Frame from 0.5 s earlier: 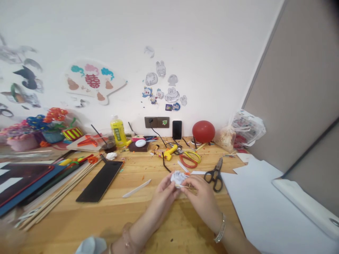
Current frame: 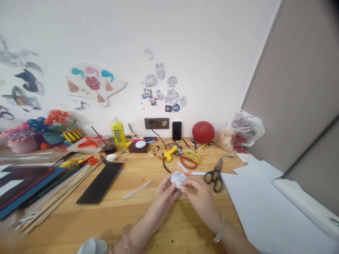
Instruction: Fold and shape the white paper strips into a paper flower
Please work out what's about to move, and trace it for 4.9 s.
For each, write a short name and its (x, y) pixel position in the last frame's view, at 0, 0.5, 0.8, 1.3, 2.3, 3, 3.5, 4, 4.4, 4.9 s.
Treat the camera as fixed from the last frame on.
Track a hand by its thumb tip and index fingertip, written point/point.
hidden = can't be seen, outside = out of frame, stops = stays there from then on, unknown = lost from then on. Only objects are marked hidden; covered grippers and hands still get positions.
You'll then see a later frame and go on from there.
short thin wooden stick: (184, 188) (190, 176) (183, 185) hidden hidden hidden (183, 189) (183, 190) (191, 178) (181, 185)
right hand: (184, 187)/(182, 190) (194, 177)/(192, 174) (184, 186)/(180, 188) (184, 184)/(180, 186) (184, 184)/(182, 189) (184, 184)/(184, 190) (184, 188)/(185, 191) (184, 189)/(186, 195) (194, 181)/(186, 177) (185, 186)/(183, 188)

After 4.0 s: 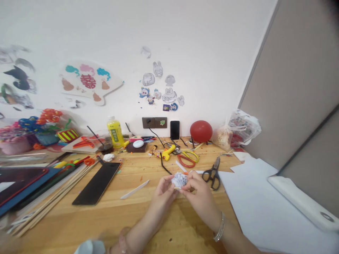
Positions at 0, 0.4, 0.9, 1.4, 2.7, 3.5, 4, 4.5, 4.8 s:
short thin wooden stick: (181, 189) (189, 177) (179, 184) hidden (185, 182) (180, 182) (180, 183) (178, 186) (178, 187)
left hand: (177, 184)/(175, 179) (173, 180)/(171, 174) (179, 185)/(172, 173) (178, 185)/(174, 176) (174, 181)/(171, 177) (176, 183)/(172, 174) (176, 183)/(172, 176) (172, 183)/(171, 172) (172, 184)/(172, 172)
right hand: (182, 188)/(184, 194) (192, 180)/(184, 176) (183, 185)/(181, 187) (183, 184)/(180, 188) (187, 180)/(185, 181) (184, 182)/(182, 185) (184, 182)/(183, 184) (182, 187)/(178, 190) (181, 187)/(179, 191)

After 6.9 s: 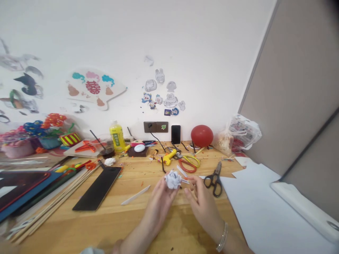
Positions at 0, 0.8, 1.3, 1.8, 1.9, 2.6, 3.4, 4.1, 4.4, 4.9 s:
white paper flower: (173, 180) (178, 183) (178, 182) (179, 183) (179, 183) (179, 183) (178, 183) (175, 192) stops
short thin wooden stick: (186, 179) (179, 190) (180, 190) (180, 191) (180, 191) (179, 193) (178, 196) stops
left hand: (167, 179)/(170, 174) (175, 187)/(172, 178) (174, 185)/(172, 178) (175, 185)/(173, 179) (175, 186)/(173, 179) (175, 185)/(173, 180) (173, 186)/(172, 179) (171, 181)/(177, 181) stops
right hand: (188, 188)/(187, 180) (186, 192)/(181, 193) (185, 192)/(181, 190) (183, 191)/(180, 195) (183, 191)/(180, 195) (182, 193)/(181, 198) (181, 196)/(180, 200) (184, 196)/(182, 198) (183, 197)/(180, 200) (182, 198)/(179, 201)

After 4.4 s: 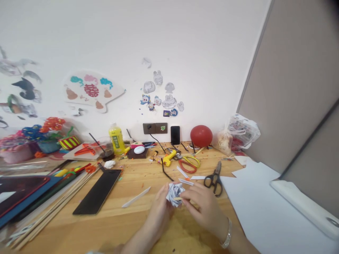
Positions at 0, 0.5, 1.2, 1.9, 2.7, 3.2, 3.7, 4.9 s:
short thin wooden stick: (180, 198) (179, 198) (181, 199) (181, 196) (180, 196) (180, 196) (179, 195) (183, 190)
right hand: (184, 198)/(181, 201) (182, 199)/(180, 202) (182, 201)/(181, 200) (182, 194)/(181, 199) (183, 194)/(179, 198) (181, 194)/(179, 199) (181, 194)/(178, 199) (183, 188)/(180, 192)

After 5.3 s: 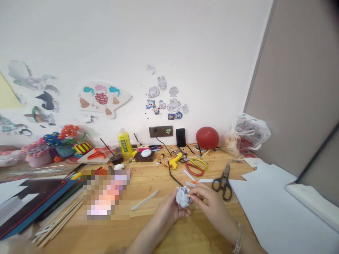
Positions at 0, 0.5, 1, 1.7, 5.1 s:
right hand: (190, 195)/(188, 199) (191, 195)/(185, 196) (190, 199)/(184, 199) (188, 204)/(188, 207) (191, 201)/(191, 205)

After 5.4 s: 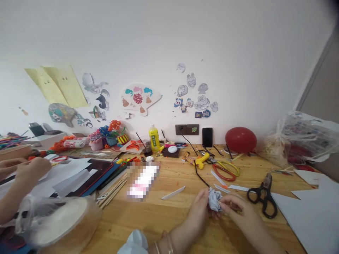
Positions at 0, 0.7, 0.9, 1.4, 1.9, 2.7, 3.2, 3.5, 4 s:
right hand: (220, 203)/(219, 207) (219, 205)/(216, 210) (219, 205)/(215, 208) (218, 206)/(216, 208) (217, 208)/(216, 213) (223, 197)/(219, 198) (224, 196)/(219, 197) (226, 198)/(222, 200) (224, 196)/(231, 209)

